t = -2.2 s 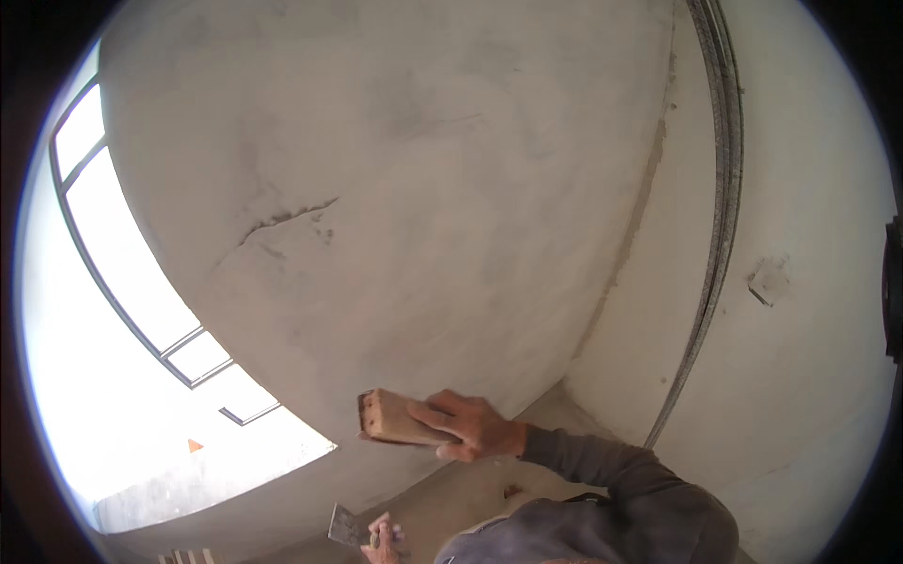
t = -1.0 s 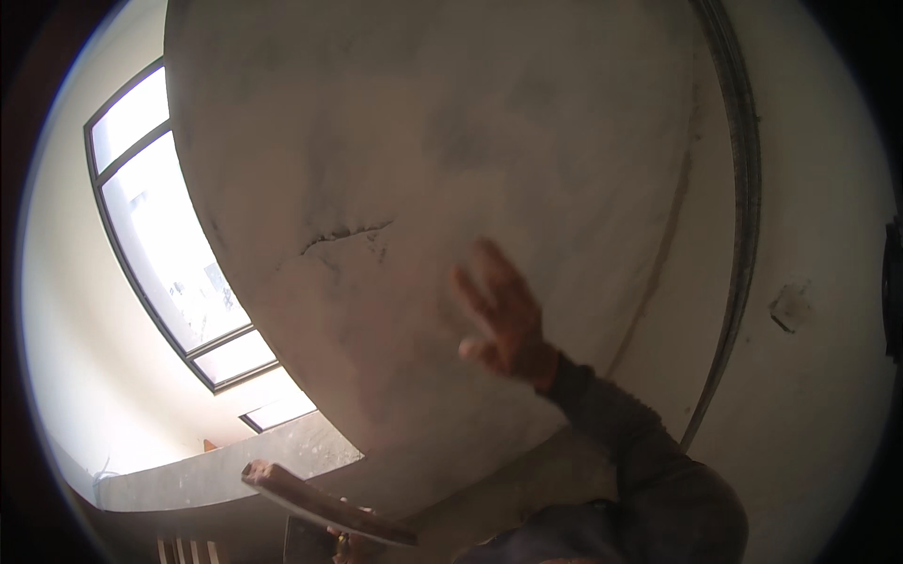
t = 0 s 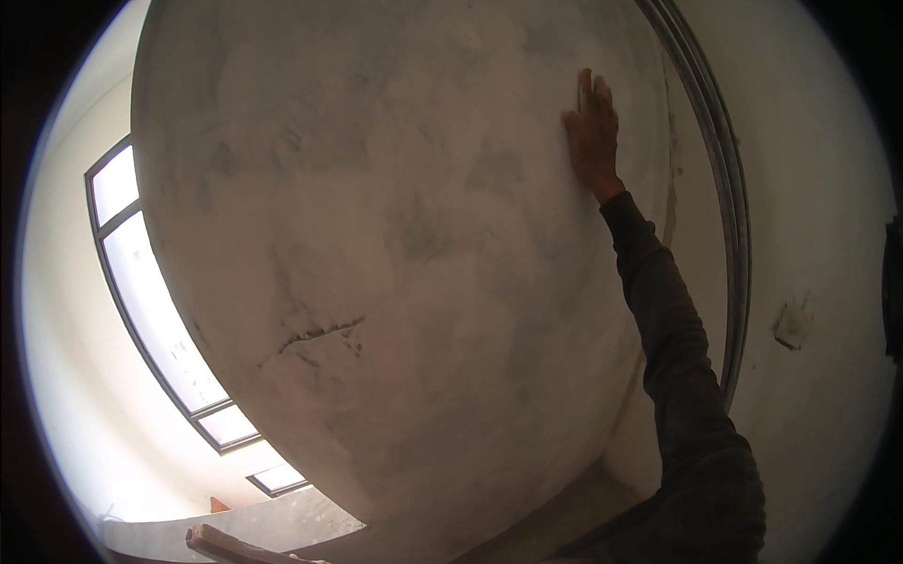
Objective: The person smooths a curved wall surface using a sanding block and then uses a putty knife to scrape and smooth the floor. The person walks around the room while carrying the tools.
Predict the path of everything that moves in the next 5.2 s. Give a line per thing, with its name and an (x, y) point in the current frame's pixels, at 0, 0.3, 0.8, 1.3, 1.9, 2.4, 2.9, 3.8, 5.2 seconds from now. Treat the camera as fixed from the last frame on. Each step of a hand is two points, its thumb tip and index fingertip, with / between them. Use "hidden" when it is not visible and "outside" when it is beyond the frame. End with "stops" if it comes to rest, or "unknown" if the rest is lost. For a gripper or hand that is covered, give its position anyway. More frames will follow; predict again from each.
wooden sanding block: (251, 551) (254, 546) (254, 556) outside outside outside outside outside outside
left hand: (328, 555)/(331, 540) (330, 554)/(333, 539) (328, 557)/(332, 543) outside/(331, 550) outside/(326, 559) outside outside outside outside
right hand: (566, 112)/(587, 72) (530, 107)/(555, 59) (452, 117)/(467, 46) (383, 229)/(352, 140) (511, 197)/(532, 128) (571, 252)/(597, 206) (489, 392)/(490, 346) outside (533, 486)/(485, 495)

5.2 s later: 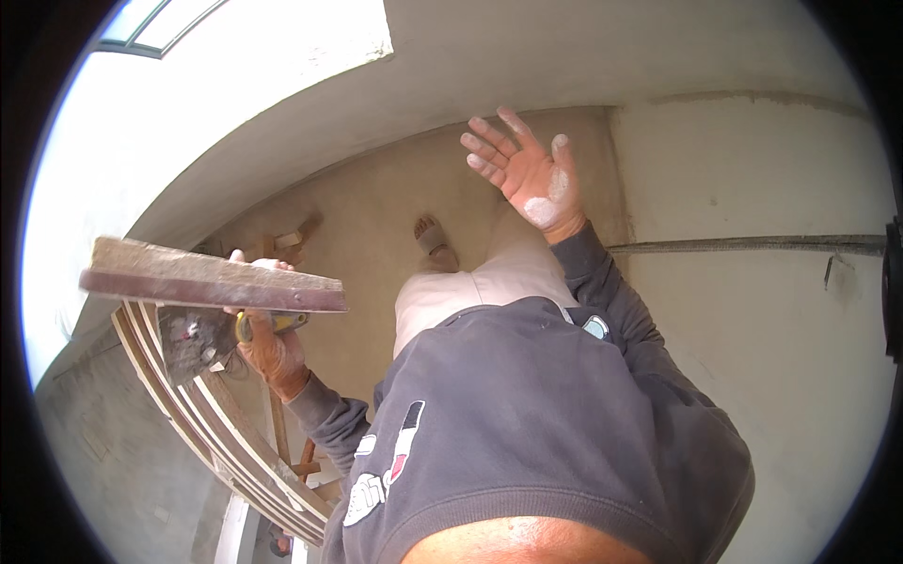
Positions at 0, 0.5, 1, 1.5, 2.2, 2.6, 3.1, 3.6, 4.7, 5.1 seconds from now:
wooden sanding block: (212, 281) (285, 231) (305, 236) (408, 180) (570, 257) (571, 264) (563, 232) (554, 201) (505, 194) (513, 189)
metal putty knife: (219, 334) (265, 296) (289, 300) (351, 324) (366, 352) (357, 344) (369, 343) (379, 363) (406, 363) (414, 360)
left hand: (252, 304)/(237, 262) (302, 291)/(290, 266) (318, 296)/(310, 265) (368, 336)/(366, 343) (379, 355)/(379, 359) (368, 349)/(369, 356) (371, 338)/(369, 343) (384, 353)/(390, 357) (409, 354)/(416, 360) (416, 352)/(423, 355)
right hand: (577, 132)/(500, 111) (345, 192)/(315, 171) (318, 225)/(292, 219) (438, 204)/(416, 147) (569, 268)/(583, 263) (565, 273)/(579, 269) (570, 269)/(570, 263) (531, 224)/(532, 223) (514, 199)/(517, 196) (528, 199)/(530, 196)

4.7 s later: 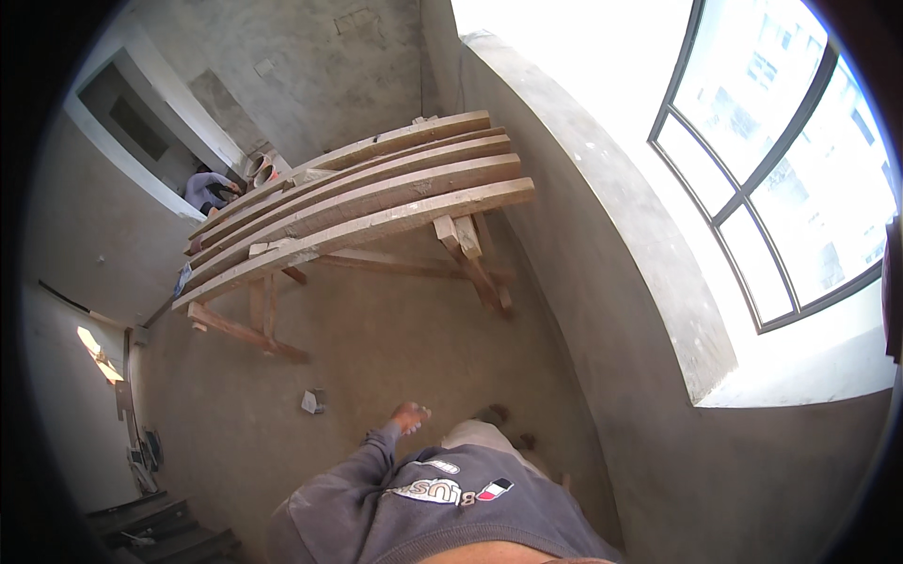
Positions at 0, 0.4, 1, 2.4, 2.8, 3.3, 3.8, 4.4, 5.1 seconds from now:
wooden sanding block: (566, 485) (574, 492) (576, 502) (535, 402) (533, 388) (523, 364) (353, 396) (291, 470) (268, 482)
metal putty knife: (420, 407) (424, 416) (420, 446) (379, 484) (393, 490) (376, 472) (313, 447) (282, 453) (252, 450)
left hand: (430, 412)/(422, 417) (433, 419)/(427, 423) (419, 456)/(415, 461) (386, 484)/(388, 490) (398, 491)/(403, 495) (385, 480)/(388, 477) (328, 459)/(334, 449) (297, 463)/(310, 452) (283, 488)/(262, 477)
right hand: (562, 493)/(563, 495) (567, 505)/(568, 506) (569, 509)/(573, 506) (533, 418)/(543, 393) (537, 399)/(543, 377) (523, 374)/(528, 351) (359, 405)/(329, 369) (313, 467)/(272, 454) (264, 458)/(268, 463)

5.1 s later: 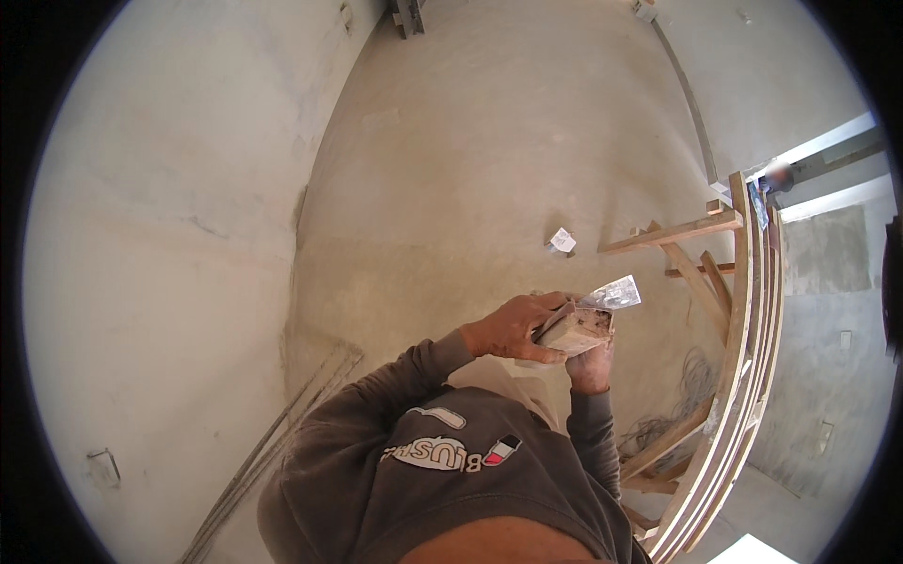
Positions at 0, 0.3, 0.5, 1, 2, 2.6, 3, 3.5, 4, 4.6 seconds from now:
wooden sanding block: (571, 329) (542, 285) (478, 228) (408, 295) (447, 99) (493, 102) (518, 65) (545, 17) (577, 21) (595, 19)
metal putty knife: (607, 298) (653, 289) (606, 335) (592, 354) (592, 253) (638, 145) (639, 151) (635, 142) (658, 126) (678, 111)
left hand: (557, 358)/(580, 320) (541, 312)/(550, 281) (485, 245)/(481, 232) (418, 285)/(405, 291) (455, 78)/(451, 96) (504, 100)/(495, 105) (526, 60)/(520, 69) (557, 16)/(546, 21) (589, 22)/(580, 29) (605, 22)/(596, 26)
right hand: (592, 316)/(577, 303) (650, 293)/(641, 289) (611, 337)/(605, 342) (592, 359)/(593, 360) (586, 254)/(591, 258) (638, 147)/(634, 144) (637, 148)/(635, 153) (633, 140)/(631, 142) (645, 134)/(643, 139) (676, 108)/(675, 111)

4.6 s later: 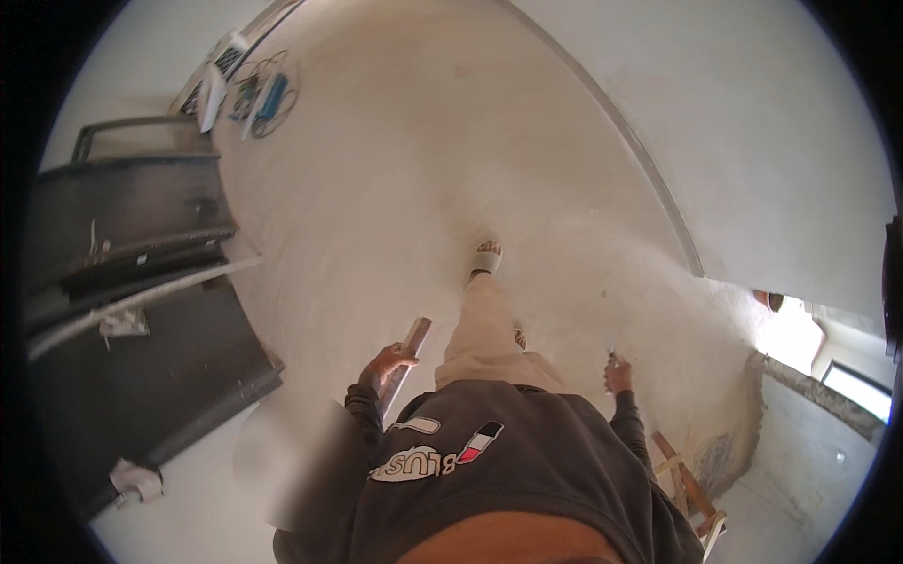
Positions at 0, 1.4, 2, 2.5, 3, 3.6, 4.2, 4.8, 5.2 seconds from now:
wooden sanding block: (402, 364) (542, 184) (578, 198) (562, 191) (569, 187) stops
metal putty knife: (612, 360) (510, 410) (564, 342) (587, 244) (581, 234) (575, 237) (577, 238) (582, 226) (579, 230)
left hand: (417, 362)/(413, 352) (537, 194)/(567, 184) (580, 218)/(580, 195) (575, 202)/(564, 188) (581, 201)/(570, 188) stops
right hand: (608, 365)/(608, 352) (503, 413)/(509, 405) (552, 350)/(561, 346) (577, 254)/(586, 249) (568, 240)/(580, 236) (564, 243)/(574, 238) (568, 244)/(577, 237) stops

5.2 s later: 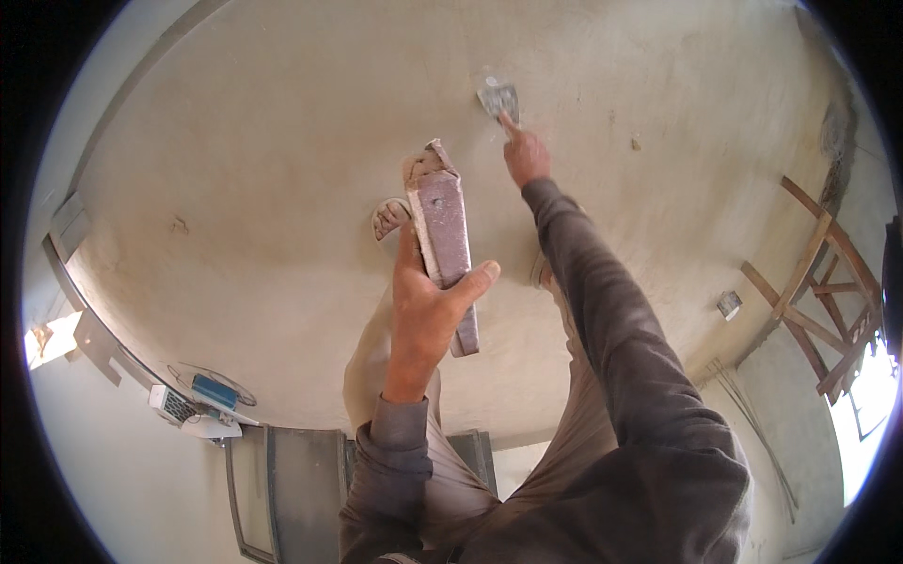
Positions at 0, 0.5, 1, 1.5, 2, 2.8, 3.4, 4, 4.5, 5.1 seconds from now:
wooden sanding block: (443, 241) (446, 239) (449, 242) (444, 247) (457, 246) (418, 246) (425, 248) (439, 247) (431, 254) (432, 262)
metal putty knife: (502, 106) (514, 116) (515, 89) (511, 118) (507, 91) (504, 129) (530, 144) (513, 138) (538, 149) (511, 156)
left hand: (491, 262)/(448, 224) (497, 262)/(455, 225) (495, 273)/(454, 235) (497, 271)/(455, 233) (505, 273)/(462, 231) (475, 265)/(429, 228) (485, 266)/(441, 229) (495, 271)/(451, 231) (489, 276)/(446, 235) (490, 285)/(447, 244)
right hand: (510, 141)/(501, 112) (518, 145)/(513, 116) (518, 125)/(513, 98) (518, 142)/(509, 117) (517, 125)/(506, 99) (532, 156)/(507, 133) (554, 165)/(526, 148) (544, 162)/(517, 143) (558, 172)/(533, 152) (507, 192)/(511, 163)

